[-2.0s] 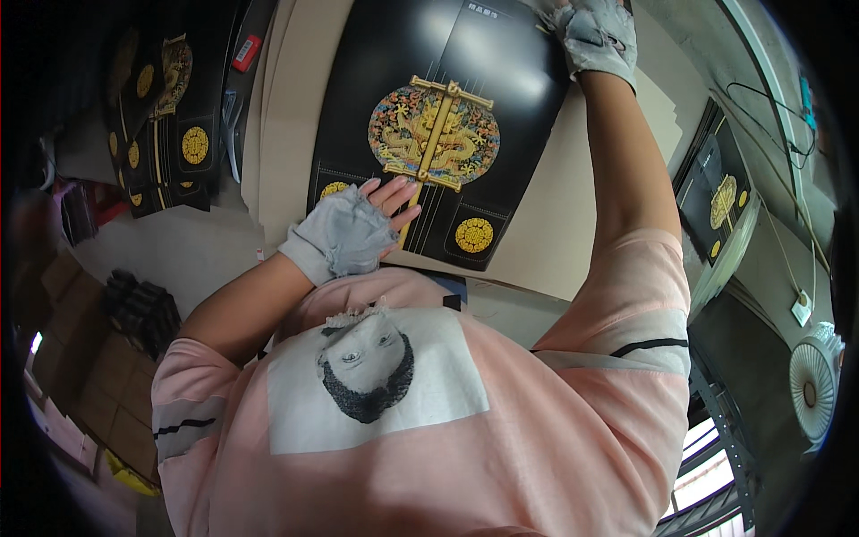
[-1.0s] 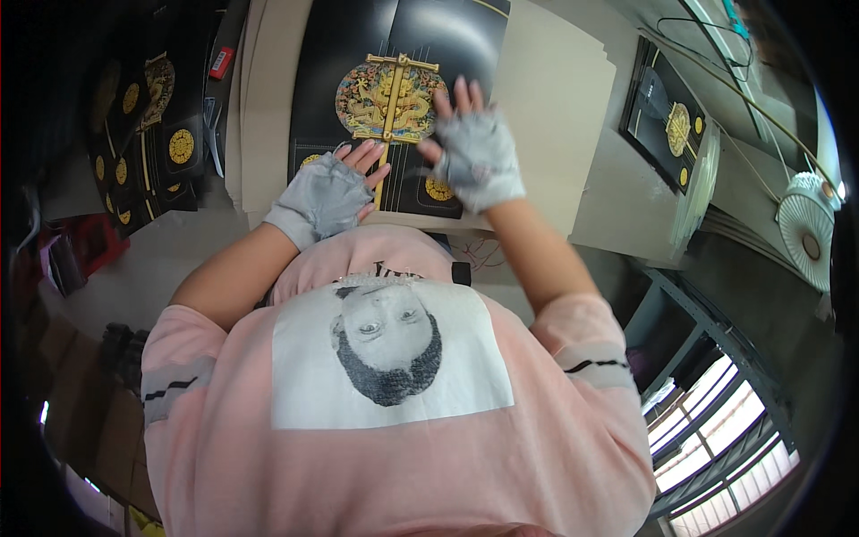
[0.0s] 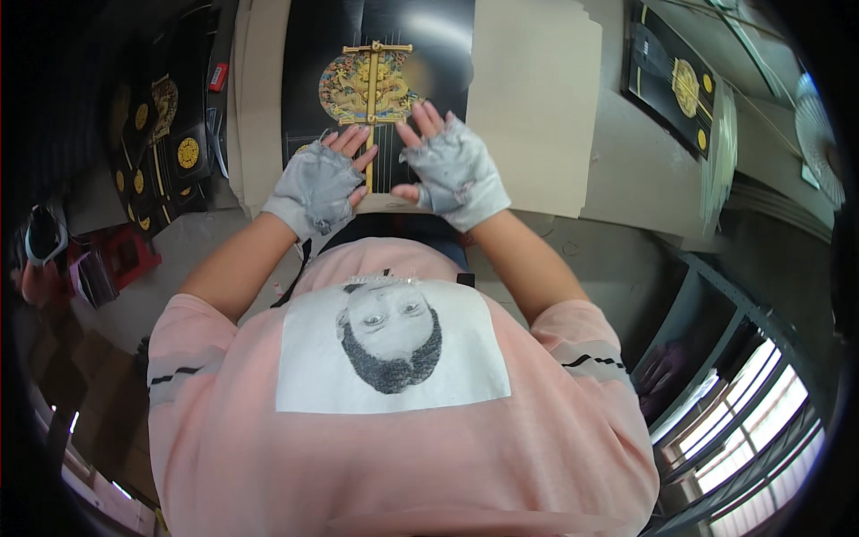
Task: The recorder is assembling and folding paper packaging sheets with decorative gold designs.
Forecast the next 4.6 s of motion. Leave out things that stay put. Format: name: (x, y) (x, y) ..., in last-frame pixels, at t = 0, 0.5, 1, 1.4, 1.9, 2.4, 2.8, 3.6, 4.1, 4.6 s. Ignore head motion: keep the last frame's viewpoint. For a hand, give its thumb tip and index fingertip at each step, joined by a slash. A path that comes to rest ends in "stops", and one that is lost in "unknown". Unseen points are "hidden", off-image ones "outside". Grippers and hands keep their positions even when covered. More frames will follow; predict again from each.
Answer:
black packaging sheet with gold dragon design: (374, 83) (376, 88) (195, 39) (155, 120) (144, 123) stops
black packaging sheet with gold dragon design: (523, 107) (523, 107) (523, 107) (523, 107) (523, 107) (393, 69) (407, 65) (395, 68) (407, 69) (393, 69)
left hand: (359, 190)/(369, 148) (377, 195)/(382, 142) (203, 157)/(202, 113) (176, 176)/(178, 142) (286, 142)/(258, 108) (270, 17)/(272, 28) outside (257, 3)/outside outside (254, 4)/outside
right hand: (392, 194)/(401, 124) (448, 148)/(462, 137) (316, 109)/(319, 76) (465, 109)/(499, 85) (467, 113)/(501, 89) (463, 120)/(500, 94) (459, 123)/(495, 96) unknown

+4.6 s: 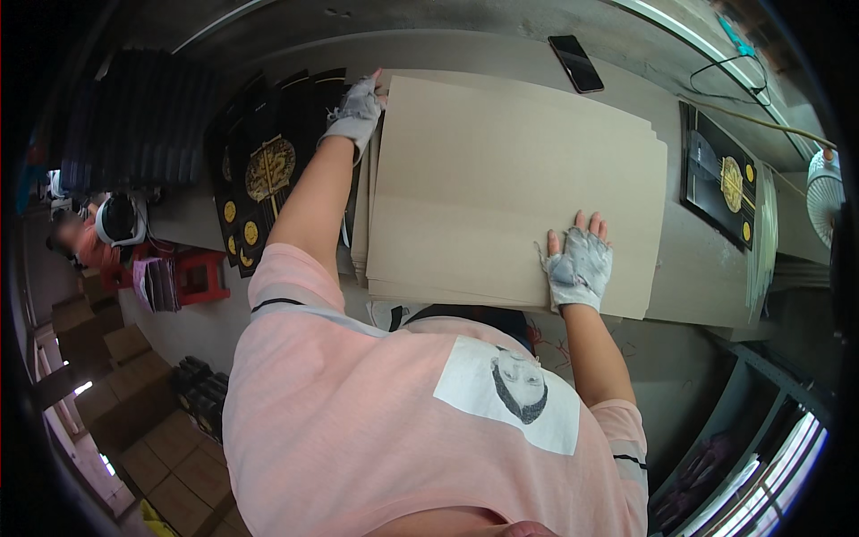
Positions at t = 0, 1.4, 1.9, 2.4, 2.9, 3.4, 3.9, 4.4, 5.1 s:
black packaging sheet with gold dragon design: (514, 185) (539, 192) (537, 198) (534, 197) (535, 198) (541, 197) (542, 196) (538, 215) (530, 207)
left hand: (388, 88)/(384, 74) (527, 198)/(531, 159) (500, 265)/(511, 223) unknown
right hand: (555, 237)/(584, 214) (529, 238)/(543, 226) (518, 232)/(531, 221) (516, 228)/(521, 234) (518, 228)/(522, 231) (501, 250)/(520, 219) (499, 251)/(523, 221) (495, 262)/(520, 229) (494, 258)/(521, 226)

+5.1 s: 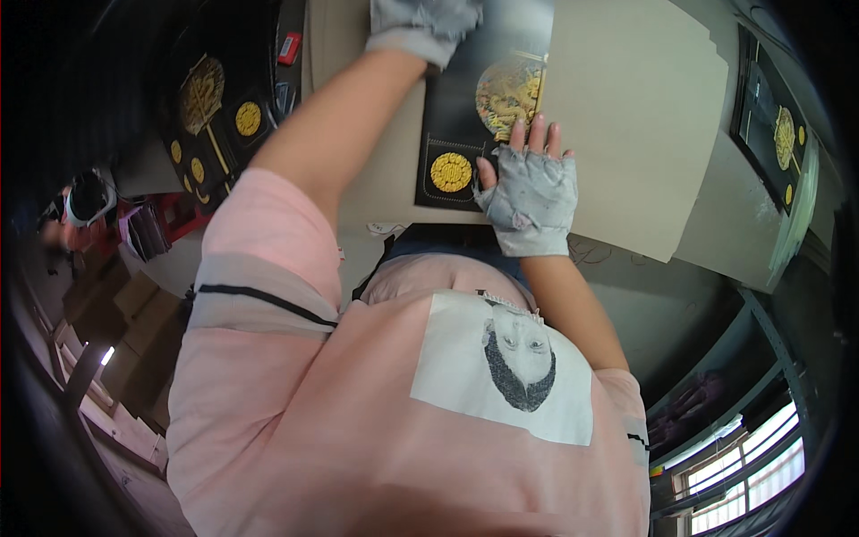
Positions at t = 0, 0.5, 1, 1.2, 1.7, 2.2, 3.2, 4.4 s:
black packaging sheet with gold dragon design: (542, 99) (553, 95) (509, 72) (516, 77) (516, 79) (521, 87) (503, 91) (503, 91)
left hand: (479, 33)/outside (430, 173)/(407, 120) (427, 65)/(398, 28) (417, 69)/(389, 29) (430, 88)/(432, 44) (450, 86)/(442, 47) (449, 88)/(432, 51) (451, 89)/(432, 52)
right hand: (492, 164)/(529, 125) (498, 154)/(536, 117) (593, 164)/(632, 157) (652, 178)/(679, 187) (661, 173)/(686, 185) (629, 175)/(674, 138) (502, 133)/(550, 77) (499, 134)/(546, 80)

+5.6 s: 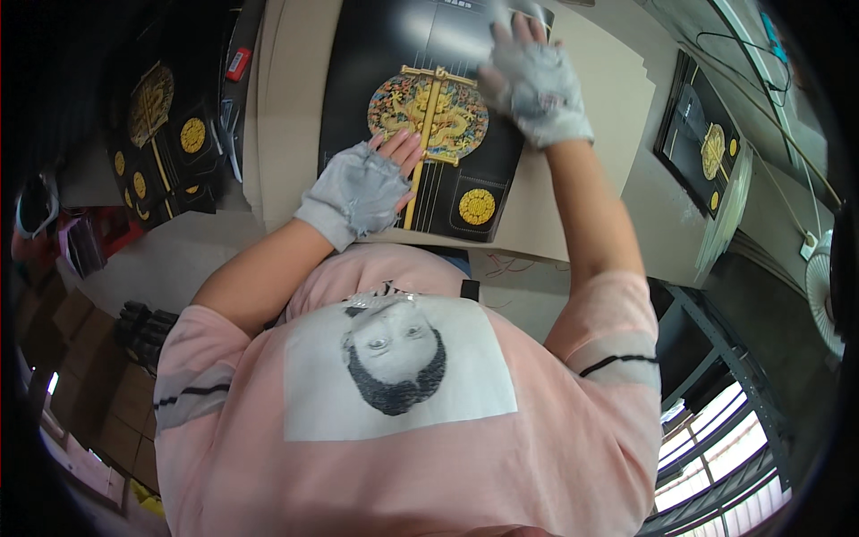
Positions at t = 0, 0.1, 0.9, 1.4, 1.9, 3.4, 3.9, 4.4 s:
black packaging sheet with gold dragon design: (429, 113) (431, 114) (436, 114) (434, 110) (426, 109) (149, 42) (161, 97) (158, 92)
left hand: (405, 194)/(416, 148) (403, 198)/(414, 152) (401, 186)/(414, 140) (403, 191)/(414, 146) (407, 198)/(413, 152) (185, 155)/(172, 112) (196, 155)/(199, 118) (312, 155)/(286, 114)
right hand: (484, 71)/(502, 27) (493, 24)/outside (431, 235)/(455, 172) (480, 121)/(514, 77) outside (372, 156)/(381, 107) (515, 158)/(551, 144) (509, 166)/(543, 149)

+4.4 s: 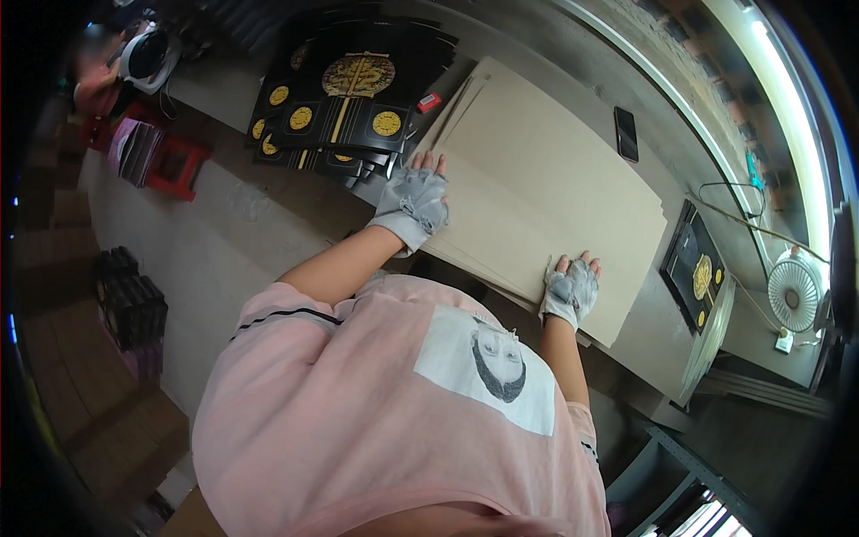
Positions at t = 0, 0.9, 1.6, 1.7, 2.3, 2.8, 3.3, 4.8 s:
black packaging sheet with gold dragon design: (537, 188) (543, 189) (551, 203) (547, 201) (555, 212) (561, 224) (558, 222) (554, 226)
left hand: (440, 197)/(437, 159) (457, 123)/(448, 126) (471, 111)/(471, 105) (476, 111)/(473, 109) (551, 185)/(560, 154) (553, 204)/(563, 170) (489, 273)/(511, 238) (485, 267)/(507, 236)
right hand: (565, 260)/(588, 254) (559, 258)/(584, 251) (558, 263)/(583, 258) (557, 261)/(582, 254) (561, 256)/(581, 249) (527, 234)/(534, 228) (529, 228)/(527, 232) (523, 235)/(528, 232)

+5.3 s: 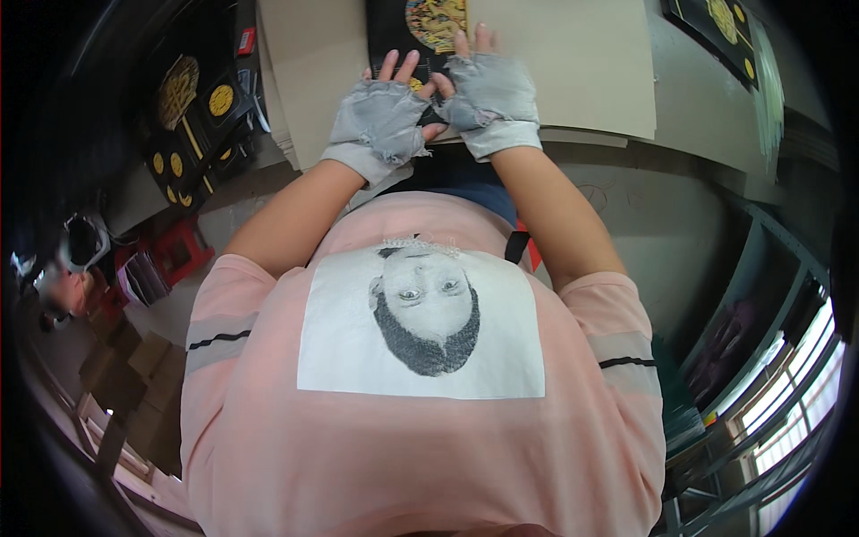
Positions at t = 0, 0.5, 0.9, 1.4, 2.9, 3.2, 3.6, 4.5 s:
black packaging sheet with gold dragon design: (470, 21) (471, 12) (470, 14) (470, 22) (465, 16) (458, 23) (442, 20) (437, 21)
left hand: (432, 123)/(428, 77) (399, 99)/(364, 58) (403, 27)/outside outside (360, 23)/(362, 24) (352, 37)/(335, 23) (337, 44)/(326, 24) (362, 66)/(354, 26)
right hand: (438, 79)/(458, 35) (443, 79)/(465, 36) (444, 86)/(467, 42) (444, 101)/(468, 59) (453, 84)/(474, 42) (591, 80)/(628, 73) (602, 72)/(635, 75) (602, 81)/(616, 53)

